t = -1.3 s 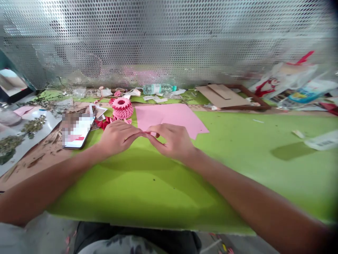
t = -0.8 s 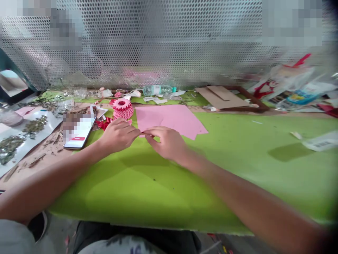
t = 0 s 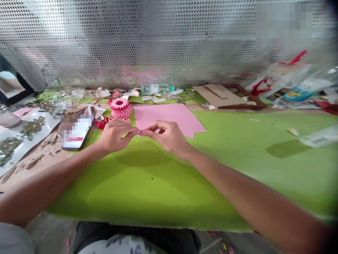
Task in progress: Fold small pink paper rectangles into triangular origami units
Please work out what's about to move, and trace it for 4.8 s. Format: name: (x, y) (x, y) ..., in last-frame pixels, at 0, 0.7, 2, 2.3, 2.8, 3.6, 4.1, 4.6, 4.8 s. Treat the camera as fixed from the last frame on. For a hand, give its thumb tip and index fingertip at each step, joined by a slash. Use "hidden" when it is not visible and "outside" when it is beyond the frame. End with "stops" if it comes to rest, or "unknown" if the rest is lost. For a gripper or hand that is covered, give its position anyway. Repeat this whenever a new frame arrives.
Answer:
small pink paper piece: (140, 133) (142, 134) (143, 136) (144, 133) (145, 123) (146, 130) (142, 128) (143, 130) (145, 134)
left hand: (137, 131)/(139, 133) (139, 131)/(139, 134) (143, 137)/(138, 137) (142, 135)/(140, 134) (136, 131)/(137, 131) (144, 131)/(141, 133) (143, 129)/(137, 138) (141, 128)/(143, 138) (141, 130)/(138, 142)
right hand: (142, 133)/(144, 134) (142, 135)/(145, 139) (143, 135)/(142, 135) (147, 132)/(144, 133) (150, 121)/(150, 128) (142, 134)/(141, 132) (141, 134)/(139, 137) (144, 133)/(147, 141) (143, 137)/(147, 144)

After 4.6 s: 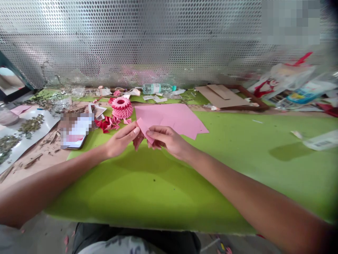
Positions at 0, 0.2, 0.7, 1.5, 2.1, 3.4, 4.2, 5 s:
small pink paper piece: (145, 131) (147, 134) (146, 134) (145, 135) (146, 138) (145, 146) (143, 130) (147, 133)
left hand: (143, 128)/(144, 138) (143, 130)/(140, 142) (144, 134)/(142, 142) (146, 137)/(140, 146) (146, 138)/(137, 147) (146, 142)/(140, 151) (145, 133)/(137, 145) (148, 134)/(140, 143)
right hand: (146, 133)/(149, 142) (145, 138)/(149, 145) (144, 136)/(147, 144) (144, 139)/(149, 149) (147, 131)/(147, 137) (144, 138)/(146, 142) (148, 131)/(150, 127) (148, 142)/(147, 139)

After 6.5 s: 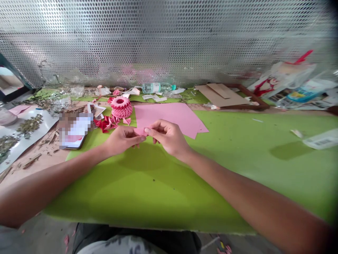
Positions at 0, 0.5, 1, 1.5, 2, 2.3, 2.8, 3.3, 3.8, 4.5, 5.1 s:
small pink paper piece: (141, 131) (141, 131) (140, 131) (140, 131) (141, 130) (142, 128) (143, 131) (143, 136) (146, 134) (146, 133) (147, 135)
left hand: (146, 138)/(138, 145) (146, 139)/(142, 143) (146, 140)/(144, 142) (145, 140)/(144, 143) (145, 139)/(143, 141) (145, 138)/(141, 139) (143, 135)/(142, 127) (139, 126)/(140, 138) (144, 135)/(141, 141) (143, 131)/(144, 135) (147, 134)/(142, 142)
right hand: (145, 130)/(147, 133) (143, 134)/(147, 139) (143, 132)/(146, 140) (143, 131)/(148, 140) (143, 133)/(148, 140) (143, 133)/(145, 139) (146, 131)/(146, 133) (146, 135)/(146, 133) (147, 130)/(147, 136) (147, 130)/(148, 134) (145, 133)/(147, 137)

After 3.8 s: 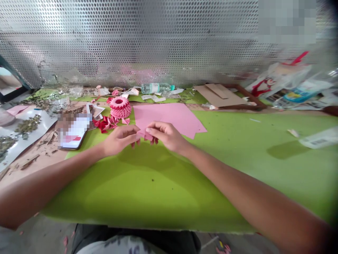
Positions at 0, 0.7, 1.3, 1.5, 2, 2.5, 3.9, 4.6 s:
right hand: (145, 131)/(145, 136) (146, 130)/(147, 134) (144, 133)/(146, 137) (143, 132)/(145, 137) (145, 131)/(145, 137) (144, 131)/(147, 138) (145, 129)/(150, 145) (145, 129)/(152, 145)

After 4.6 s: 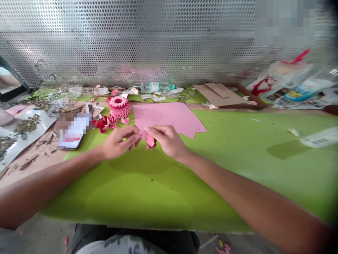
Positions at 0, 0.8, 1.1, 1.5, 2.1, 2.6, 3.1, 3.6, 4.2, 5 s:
small pink paper piece: (147, 138) (147, 139) (146, 142) (146, 140) (142, 133) (142, 133) (141, 135) (136, 129) stops
left hand: (142, 135)/(139, 142) (142, 136)/(138, 143) (142, 138)/(138, 145) (141, 137)/(140, 145) (142, 132)/(135, 142) (140, 134)/(137, 146) (140, 136)/(137, 136) (137, 130)/(133, 136) (136, 130)/(132, 135) (136, 131)/(130, 137)
right hand: (145, 128)/(152, 145) (143, 132)/(150, 147) (141, 136)/(148, 149) (143, 136)/(147, 146) (144, 131)/(142, 135) (143, 132)/(141, 129) (144, 132)/(146, 131) (146, 127)/(148, 129) (143, 132)/(142, 138) (142, 133)/(139, 136)

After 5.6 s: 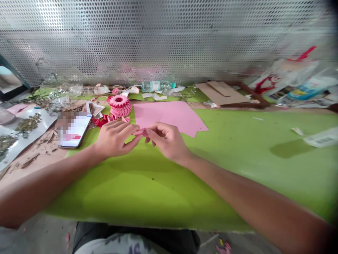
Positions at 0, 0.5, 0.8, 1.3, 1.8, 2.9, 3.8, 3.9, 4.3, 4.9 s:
left hand: (139, 135)/(138, 133) (138, 136)/(147, 123) (144, 130)/(147, 126) (140, 129)/(136, 138) (140, 131)/(135, 140) (141, 128)/(134, 137) (139, 124)/(135, 133) (139, 125)/(135, 134) (140, 134)/(139, 124) (137, 133)/(140, 130)
right hand: (143, 131)/(143, 138) (148, 124)/(147, 131) (145, 127)/(145, 132) (143, 132)/(143, 138) (141, 137)/(142, 142) (143, 132)/(142, 137) (144, 129)/(138, 132) (143, 129)/(138, 133) (143, 130)/(141, 134) (142, 130)/(140, 135)

